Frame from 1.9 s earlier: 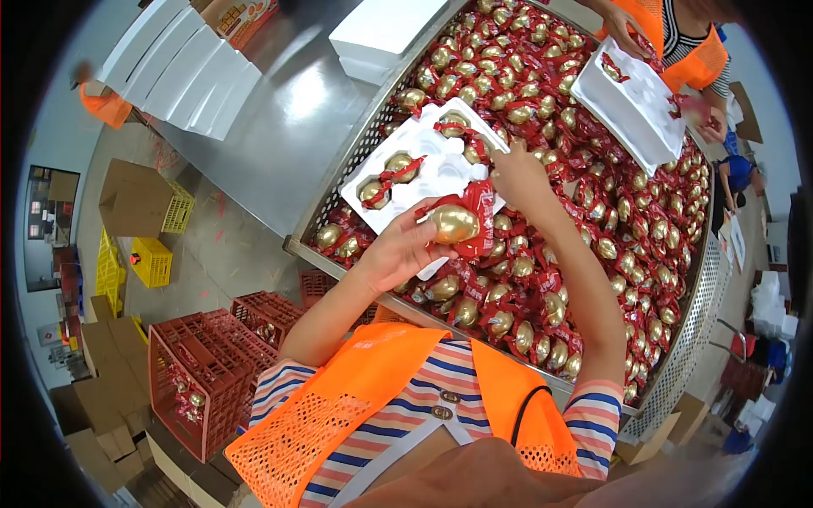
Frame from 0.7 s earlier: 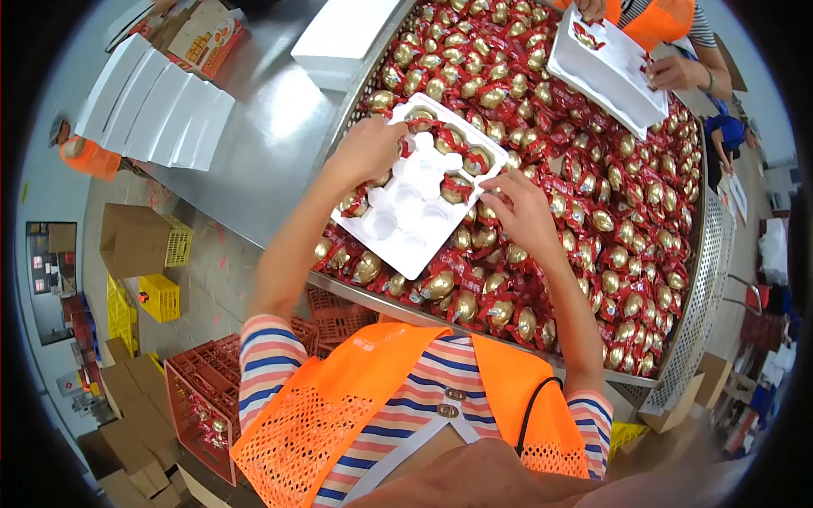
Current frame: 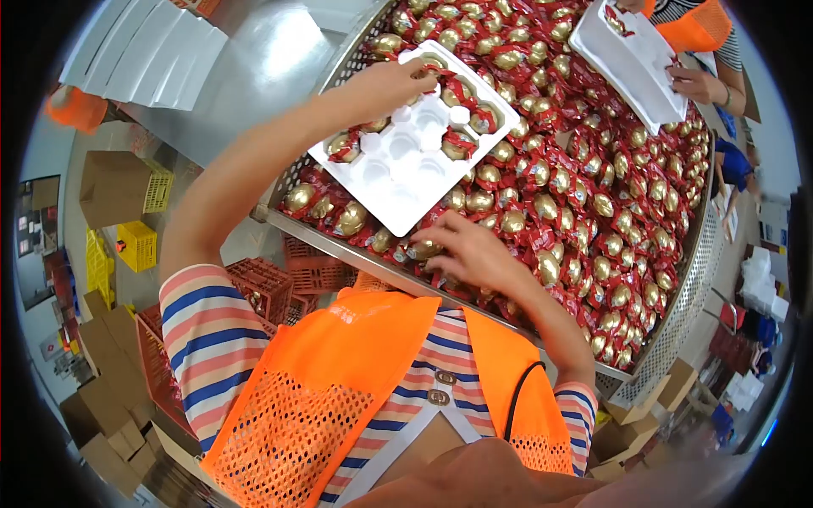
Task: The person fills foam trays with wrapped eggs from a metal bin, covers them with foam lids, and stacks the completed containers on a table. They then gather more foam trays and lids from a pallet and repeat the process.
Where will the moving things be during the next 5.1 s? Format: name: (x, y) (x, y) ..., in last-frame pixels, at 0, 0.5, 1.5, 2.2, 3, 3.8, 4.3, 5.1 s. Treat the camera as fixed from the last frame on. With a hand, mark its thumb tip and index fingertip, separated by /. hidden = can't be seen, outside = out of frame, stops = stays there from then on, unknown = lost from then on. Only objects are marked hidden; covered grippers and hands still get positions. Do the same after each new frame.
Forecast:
gold egg in red wrapper: (426, 248) (457, 231) (511, 209) (506, 214) (435, 111) (425, 112) (432, 117) (432, 117)
gold egg in red wrapper: hidden hidden hidden hidden (457, 255) (409, 209) (382, 147) (410, 143)
left hand: (402, 97)/(432, 81) (401, 97)/(399, 81) (496, 188)/(500, 180) (485, 183)/(494, 184) (449, 276)/(466, 254) (402, 241)/(404, 188) (386, 166)/(378, 130) (390, 147)/(401, 130)
right hand: (436, 262)/(426, 239) (462, 249)/(463, 211) (559, 195)/(520, 185) (528, 208)/(522, 195) (433, 117)/(436, 97) (422, 115)/(418, 109) (493, 176)/(496, 162) (475, 253)/(475, 228)

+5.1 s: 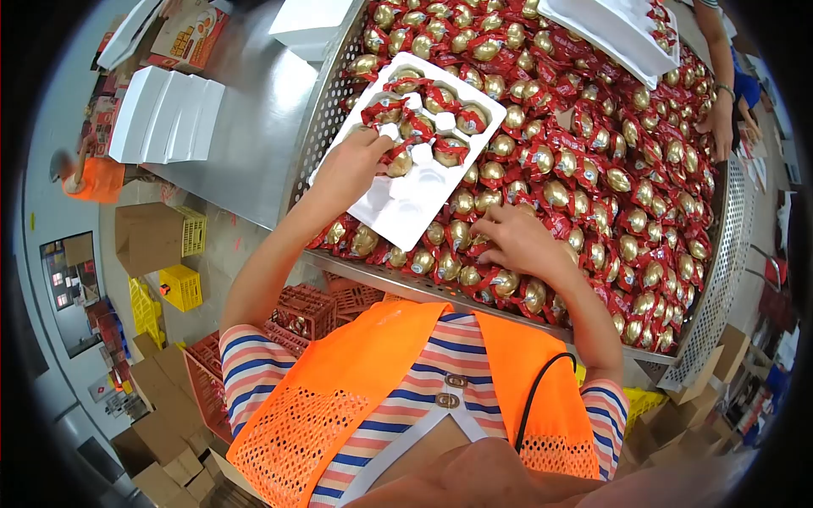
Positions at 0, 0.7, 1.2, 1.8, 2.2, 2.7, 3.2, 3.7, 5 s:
gold egg in red wrapper: (486, 241) (515, 198) (522, 174) (503, 192) (492, 206) (499, 208) (492, 217) (494, 206) (424, 184)
left hand: (380, 167)/(386, 148) (384, 174)/(400, 151) (433, 195)/(442, 170) (495, 299)/(527, 286) (500, 308)/(526, 278) (492, 295)/(517, 273) (453, 240)/(462, 227) (444, 213)/(442, 199) (380, 271)/(368, 218)
right hand: (485, 255)/(481, 230) (533, 184)/(507, 164) (536, 191)/(538, 156) (505, 221)/(506, 208) (495, 227)/(501, 204) (498, 232)/(497, 235) (492, 244)/(498, 246) (491, 226)/(513, 191) (431, 187)/(421, 171)

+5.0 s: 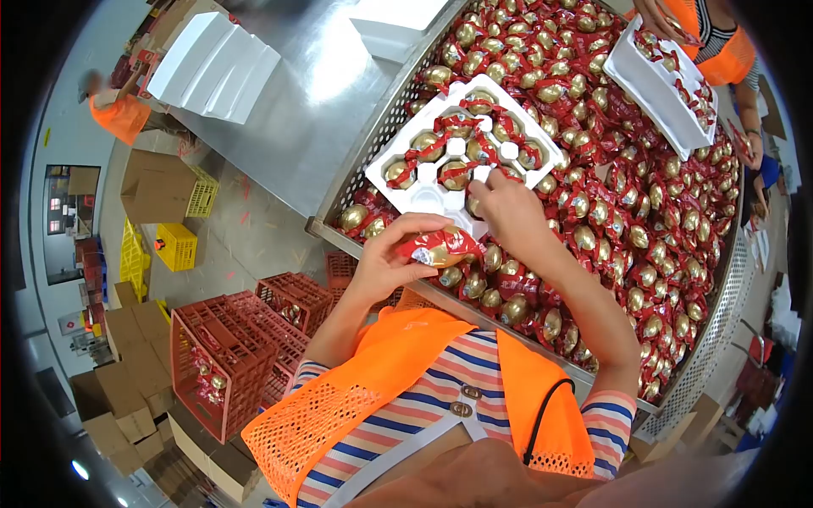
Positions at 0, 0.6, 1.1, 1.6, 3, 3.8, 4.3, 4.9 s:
gold egg in red wrapper: (438, 248) (423, 199) (430, 198) (430, 201) (431, 201) (421, 201) stops
gold egg in red wrapper: hidden hidden hidden (588, 294) (526, 247) (451, 226) stops
left hand: (436, 274)/(437, 221) (419, 212)/(414, 183) (426, 211)/(434, 193) (422, 206)/(430, 192) (509, 216)/(514, 210) (392, 184)/(387, 163) (380, 193)/(366, 167) (408, 179)/(400, 173)
right hand: (489, 207)/(483, 189) (521, 237)/(521, 221) (512, 281)/(517, 265) (583, 295)/(593, 274) (548, 252)/(546, 223) (459, 235)/(454, 224) (454, 236)/(445, 219) (535, 131)/(536, 129)

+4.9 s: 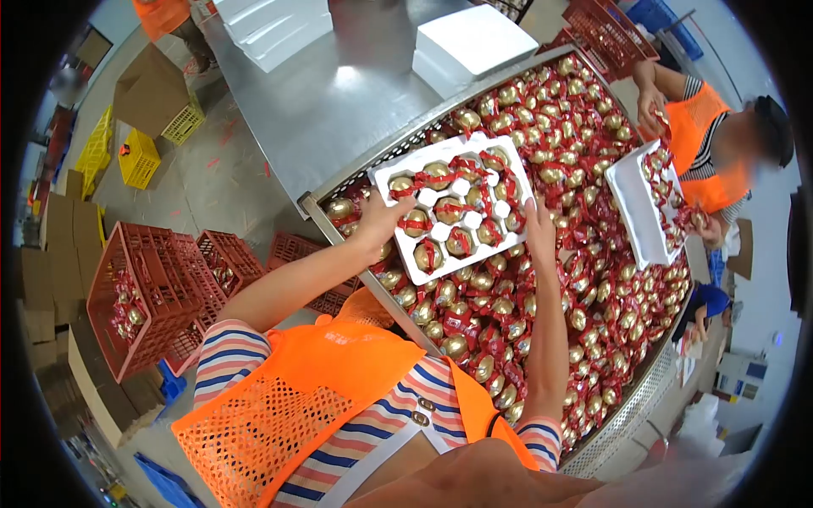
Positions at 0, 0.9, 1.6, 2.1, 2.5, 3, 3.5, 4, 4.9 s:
white foam egg tray: (457, 207) (365, 300) (368, 297) (372, 302) (379, 299) (374, 297) (357, 344) (366, 354) (378, 296)
white foam lid: (438, 163) (438, 163) (438, 163) (438, 163) (443, 185) (469, 178) (353, 289) (370, 270) (378, 266)
gold egg in red wrapper: (466, 166) (374, 255) (374, 251) (385, 251) (390, 256) (384, 255) hidden hidden hidden
gold egg in red wrapper: (480, 198) (387, 299) (390, 295) (400, 299) (401, 302) (396, 300) hidden hidden hidden
gold egg in red wrapper: (450, 210) (341, 311) (345, 307) (355, 309) (355, 310) (351, 308) hidden hidden hidden
gold egg in red wrapper: (460, 241) (350, 359) (353, 355) (355, 357) (354, 356) (352, 355) hidden hidden hidden
gold egg in red wrapper: (414, 222) (290, 340) (295, 331) (293, 329) (294, 325) (293, 326) hidden hidden hidden
gold egg in red wrapper: (428, 255) (304, 377) (308, 369) (304, 368) (303, 365) (304, 366) hidden hidden hidden
left hand: (410, 197)/(402, 188) (276, 307)/(270, 275) (277, 307)/(269, 273) (274, 304)/(265, 269) (271, 305)/(266, 264) (261, 307)/(272, 275) (238, 319)/(264, 283) (268, 346)/(267, 277) (279, 367)/(270, 306)
right hand: (531, 202)/(530, 201) (426, 282)/(443, 269) (372, 285)/(366, 269) (384, 291)/(355, 283) (446, 187)/(448, 166) (514, 195)/(515, 183) (419, 341)/(410, 333) (450, 300)/(436, 286) (441, 332)/(442, 272)

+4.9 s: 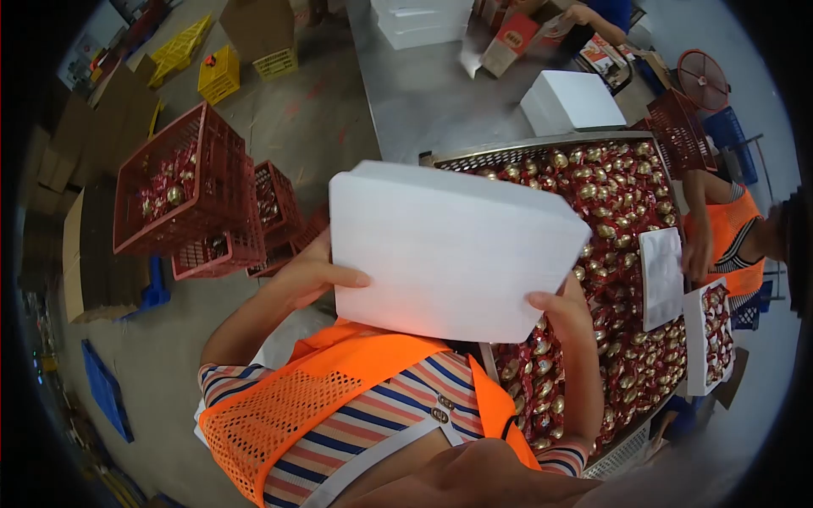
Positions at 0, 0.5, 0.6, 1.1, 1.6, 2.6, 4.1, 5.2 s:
white foam egg tray: (451, 267) (469, 172) (470, 160) (447, 83) (429, 96) hidden hidden hidden
white foam lid: (455, 244) (463, 168) (462, 163) (436, 83) (419, 90) hidden hidden hidden
white foam tray with lid: hidden hidden hidden hidden hidden hidden (330, 477) outside
left hand: (366, 276)/(372, 223) (345, 158)/(329, 77) (354, 140)/(315, 68) (379, 56)/(391, 65) (390, 74)/(397, 78) (649, 297)/(667, 287) (353, 487)/(352, 486) outside/(386, 504)
right hand: (530, 293)/(531, 254) (581, 188)/(590, 153) (562, 176)/(569, 151) (494, 65)/(511, 51) (511, 83)/(520, 78) (373, 498)/(373, 499) (318, 462)/(289, 460) (310, 440)/(288, 447)

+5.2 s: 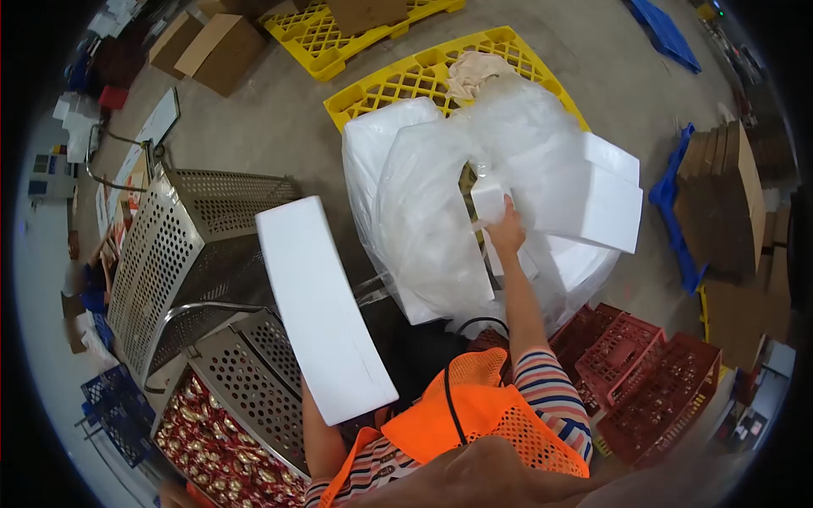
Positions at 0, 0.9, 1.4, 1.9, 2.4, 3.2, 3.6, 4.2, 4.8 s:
white foam tray with lid: (324, 311) (201, 480) (264, 495) (264, 495) (264, 495) (264, 495) (264, 495) (264, 495) hidden
white foam tray with lid: (493, 210) (490, 246) (490, 246) (503, 245) (512, 244) (212, 481) (264, 473) (264, 473) hidden
white foam tray with lid: hidden hidden (573, 278) (573, 278) (573, 278) (573, 278) (573, 278) (531, 274) (550, 269)
left hand: (319, 326)/(355, 302) (233, 446)/(226, 443) (211, 355)/(182, 317) (492, 217)/(453, 201) (491, 226)/(475, 216) (233, 480)/(227, 477) (247, 470)/(232, 468) (520, 291)/(535, 255) (509, 280)/(514, 253)
right hand: (482, 224)/(508, 196) (512, 228)/(511, 228) (504, 245)/(499, 250) (496, 276)/(493, 282) (521, 298)/(518, 305) (555, 282)/(558, 273) (542, 273)/(553, 255) (547, 287)/(550, 272) (623, 290)/(610, 287)

